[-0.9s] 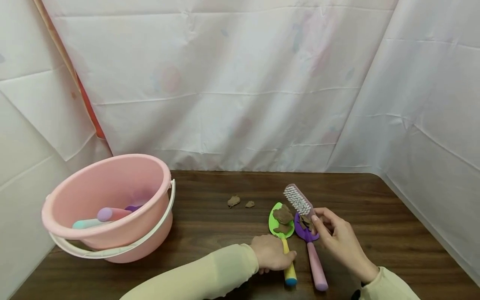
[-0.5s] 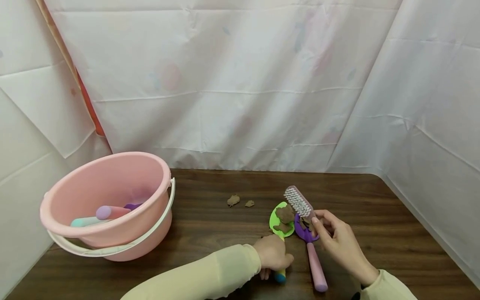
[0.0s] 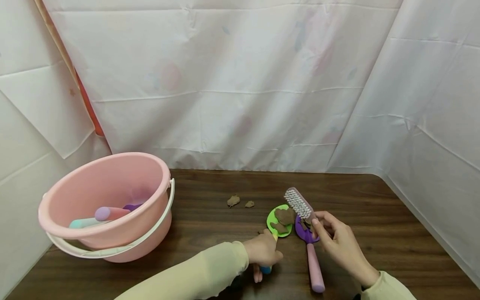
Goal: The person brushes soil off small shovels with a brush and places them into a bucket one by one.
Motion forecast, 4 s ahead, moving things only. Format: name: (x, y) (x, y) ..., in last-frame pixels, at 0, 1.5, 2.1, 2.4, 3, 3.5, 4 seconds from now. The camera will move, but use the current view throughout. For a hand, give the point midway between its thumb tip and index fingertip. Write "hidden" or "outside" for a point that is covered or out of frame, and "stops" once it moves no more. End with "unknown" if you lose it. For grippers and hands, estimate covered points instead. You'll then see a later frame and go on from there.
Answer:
pink scrub brush: (306, 211) (275, 229) (286, 214) (295, 206) (273, 231) (293, 209) (277, 223)
green shovel with yellow handle: (275, 236) (258, 238) (253, 243) stops
left hand: (266, 246) (246, 251) (245, 265) (245, 266) (246, 265) (244, 260) (246, 263)
right hand: (306, 221) (283, 237) (291, 225) (295, 221) (277, 241) (293, 221) (280, 234)

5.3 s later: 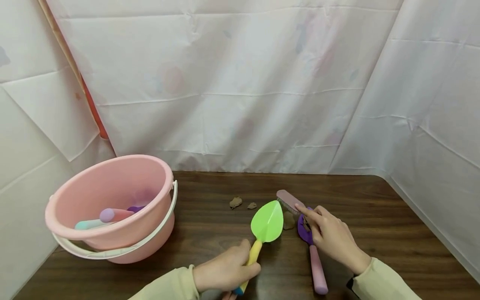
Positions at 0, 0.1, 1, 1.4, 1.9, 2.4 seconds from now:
pink scrub brush: (295, 205) (298, 206) (277, 244) (292, 231) (299, 210) (283, 244)
right hand: (297, 215) (299, 214) (282, 254) (293, 241) (306, 228) (288, 252)

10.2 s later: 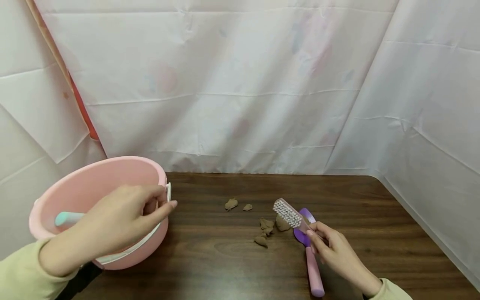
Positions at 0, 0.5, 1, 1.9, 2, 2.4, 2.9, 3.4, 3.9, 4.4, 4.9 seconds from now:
pink scrub brush: (295, 220) (298, 214) (303, 211) (316, 209) (318, 208) (320, 207) (320, 206) (319, 207) (319, 208) (314, 208) (296, 218)
purple shovel with pink handle: (309, 250) (309, 250) (309, 250) (309, 250) (309, 250) (309, 250) (311, 249) (307, 246) (298, 244) (276, 238) (259, 240)
left hand: (159, 210) (189, 231) (225, 249) (267, 260) (272, 259) (294, 255) (305, 255) (303, 253) (292, 256) (270, 248) (251, 244)
right hand: (301, 235) (303, 230) (306, 228) (316, 226) (317, 226) (320, 224) (319, 224) (319, 225) (318, 225) (313, 224) (298, 229)

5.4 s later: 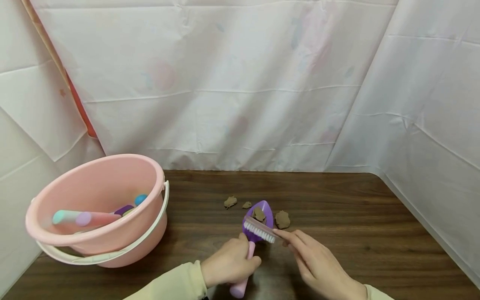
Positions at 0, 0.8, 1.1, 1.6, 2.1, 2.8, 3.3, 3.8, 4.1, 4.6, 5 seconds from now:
pink scrub brush: (268, 233) (267, 231) (270, 226) (274, 220) (280, 213) (292, 208) (262, 240) (268, 230) (279, 215) (282, 213) (266, 229)
left hand: (244, 249) (244, 262) (244, 265) (245, 261) (245, 265) stops
right hand: (277, 241) (278, 241) (281, 236) (283, 230) (287, 224) (296, 221) (270, 249) (278, 240) (285, 227) (287, 224) (276, 242)

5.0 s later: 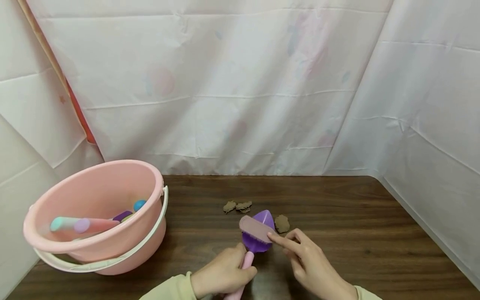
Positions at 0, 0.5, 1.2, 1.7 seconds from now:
pink scrub brush: (265, 233) (267, 233) (282, 216) (286, 244)
right hand: (275, 246) (278, 244) (290, 227) (288, 252)

